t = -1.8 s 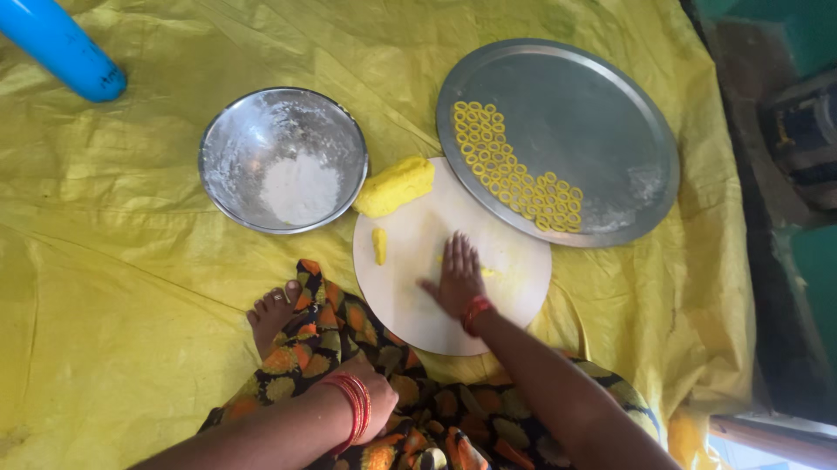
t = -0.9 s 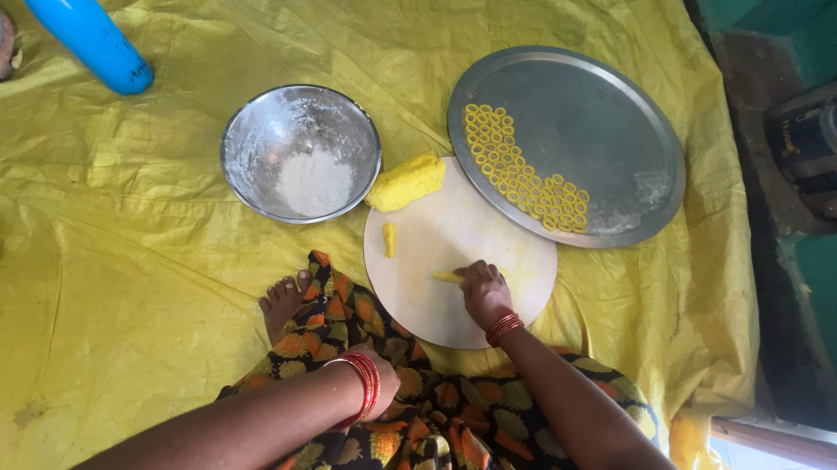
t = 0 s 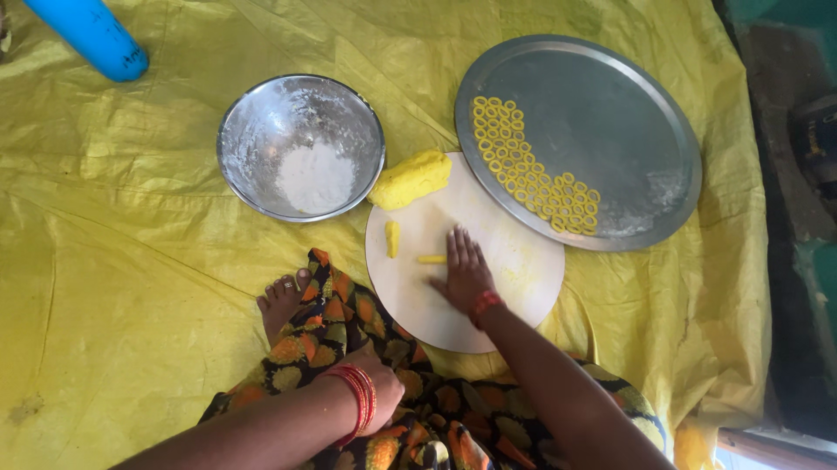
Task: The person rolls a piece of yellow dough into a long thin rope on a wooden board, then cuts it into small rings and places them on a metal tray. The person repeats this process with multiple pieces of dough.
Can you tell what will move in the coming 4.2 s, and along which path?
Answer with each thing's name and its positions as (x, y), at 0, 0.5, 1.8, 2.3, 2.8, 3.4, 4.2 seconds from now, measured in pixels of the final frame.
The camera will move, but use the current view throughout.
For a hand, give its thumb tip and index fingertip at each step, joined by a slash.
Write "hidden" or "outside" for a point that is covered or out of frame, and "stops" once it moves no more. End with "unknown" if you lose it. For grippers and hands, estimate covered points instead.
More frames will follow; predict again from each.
thin yellow dough rope: (443, 260) (444, 256) (436, 264) (445, 285) (442, 244) (447, 282) (447, 286)
left hand: (388, 425)/(375, 406) (318, 315)/(301, 260) (190, 294)/(185, 304) (397, 408)/(393, 391) (387, 417)/(385, 402) (397, 426)/(390, 406) (402, 424)/(398, 405)
right hand: (427, 276)/(454, 232) (430, 281)/(451, 235) (426, 291)/(441, 248) (439, 333)/(445, 288) (402, 243)/(430, 202) (405, 337)/(424, 283) (396, 341)/(410, 288)

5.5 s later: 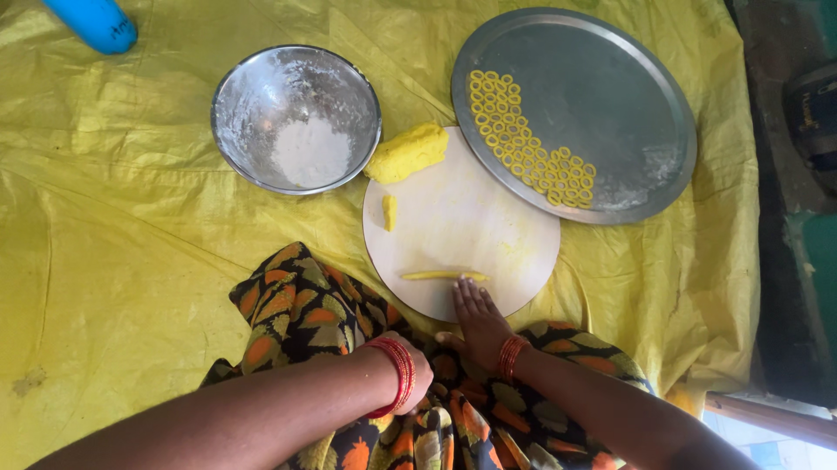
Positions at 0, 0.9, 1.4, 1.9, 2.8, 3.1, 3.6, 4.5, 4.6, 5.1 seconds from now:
thin yellow dough rope: (443, 274) (442, 270) (444, 234) (444, 260) (446, 251) (449, 263) (460, 264) stops
left hand: (401, 403)/(396, 386) (406, 403)/(400, 386) (417, 412)/(405, 391) (414, 410)/(404, 390) (417, 409)/(409, 378) (423, 410)/(413, 378) (432, 396)/(422, 365) stops
right hand: (438, 335)/(456, 283) (438, 324)/(453, 272) (442, 238)/(467, 197) (445, 302)/(465, 250) (444, 285)/(466, 239) (507, 254)/(510, 225) (504, 272)/(503, 263) stops

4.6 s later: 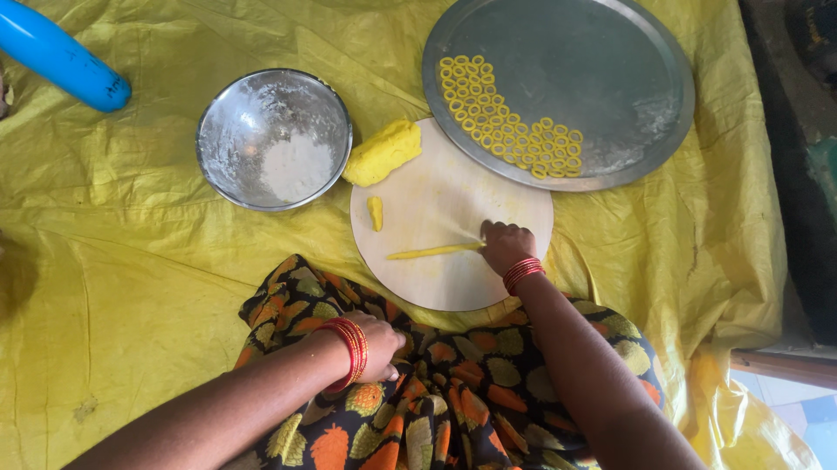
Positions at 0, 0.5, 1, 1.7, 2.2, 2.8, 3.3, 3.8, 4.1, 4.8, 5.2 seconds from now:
thin yellow dough rope: (437, 251) (439, 249) (440, 250) (438, 220) (437, 242) (430, 232) (431, 246) (439, 239) (439, 239) (425, 242) (424, 223)
small yellow dough piece: (375, 213) (375, 213) (375, 213) (375, 213) (375, 213) (375, 213) (375, 213) (375, 213) (374, 201) (349, 195) (349, 195)
left hand: (395, 379)/(388, 350) (396, 378)/(388, 349) (397, 377)/(388, 350) (398, 378)/(387, 355) (400, 379)/(387, 355) (397, 382)/(384, 357) (392, 384)/(386, 353) (394, 388)/(389, 355) (393, 386)/(386, 360) (385, 390)/(377, 364) (383, 387)/(375, 360)
right hand: (477, 249)/(488, 240) (485, 247)/(483, 241) (455, 290)/(473, 243) (445, 258)/(460, 206) (428, 297)/(442, 245) (427, 282)/(434, 228) (467, 248)/(468, 234) (418, 249)/(413, 228) (372, 244)/(364, 222) (412, 262)/(414, 225) (394, 251)/(412, 202)

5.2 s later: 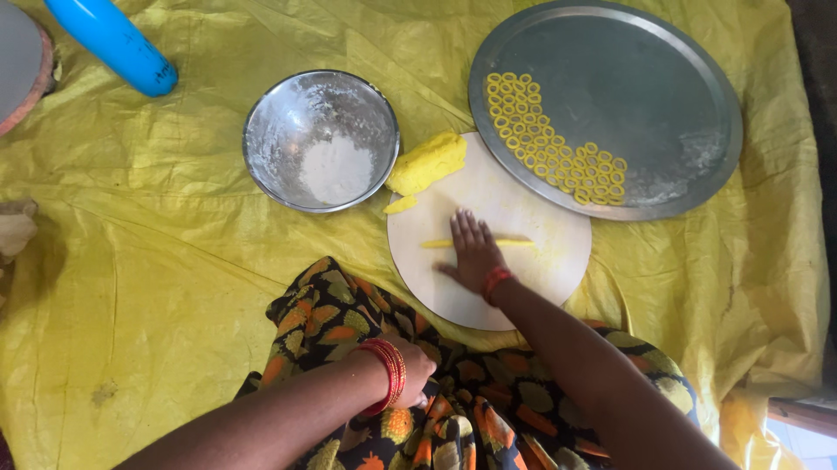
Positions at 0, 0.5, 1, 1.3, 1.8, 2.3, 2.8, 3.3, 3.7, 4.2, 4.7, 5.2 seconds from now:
thin yellow dough rope: (476, 242) (476, 266) (473, 246) (472, 250) (475, 274) (468, 259) (469, 284) (467, 249) (468, 280) (466, 246) (466, 279) (464, 239)
right hand: (434, 264)/(455, 216) (445, 318)/(449, 268) (415, 270)/(434, 222) (415, 284)/(428, 231) (410, 329)/(426, 275) (399, 308)/(413, 256) (438, 338)/(454, 286) (431, 268)/(451, 219) (440, 336)/(453, 279) (413, 266)/(435, 216) (445, 340)/(457, 285) (449, 250)/(470, 203)

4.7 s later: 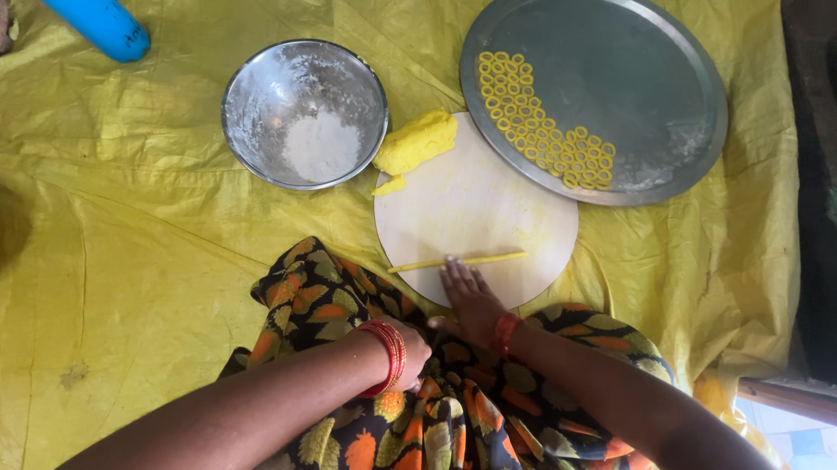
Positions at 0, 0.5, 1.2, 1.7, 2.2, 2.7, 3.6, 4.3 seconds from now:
thin yellow dough rope: (458, 261) (454, 223) (457, 262) (452, 223) (459, 259) (463, 259) (484, 239) (467, 235)
right hand: (431, 323)/(444, 268) (436, 233)/(458, 187) (471, 316)/(485, 263) (452, 228)/(476, 184) (495, 271)/(492, 240) (517, 252)/(518, 241) (421, 244)/(418, 239) (487, 278)/(508, 235)

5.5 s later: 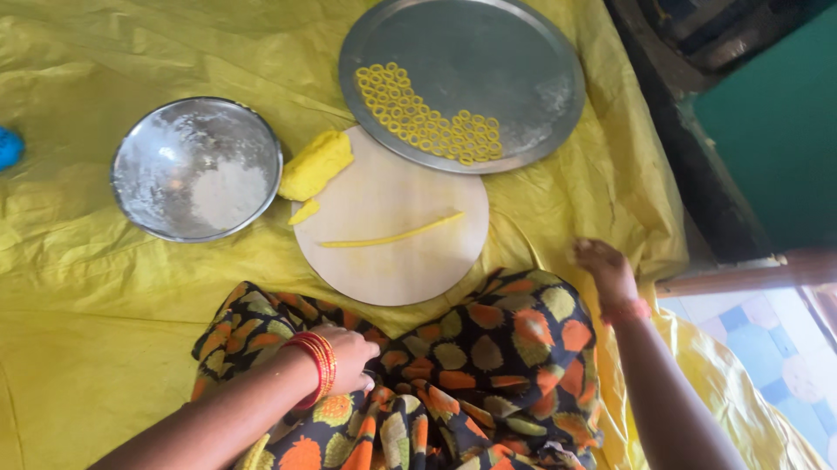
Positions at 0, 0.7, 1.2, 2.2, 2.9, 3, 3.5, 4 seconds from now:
thin yellow dough rope: (392, 239) (392, 239) (392, 239) (392, 239) (382, 239) (382, 234) (379, 231) (375, 221)
left hand: (369, 388)/(363, 362) (498, 443)/(531, 408) (489, 467)/(498, 437) (330, 328)/(319, 329) (335, 365)/(327, 345) (333, 366)/(327, 345) (307, 297)/(301, 280) (310, 298)/(304, 282)
right hand: (586, 256)/(578, 243) (577, 396)/(572, 390) (583, 399)/(580, 393) (616, 265)/(615, 247) (421, 266)/(432, 223) (414, 248)/(423, 202) (419, 258)/(425, 209) (381, 246)/(390, 197)

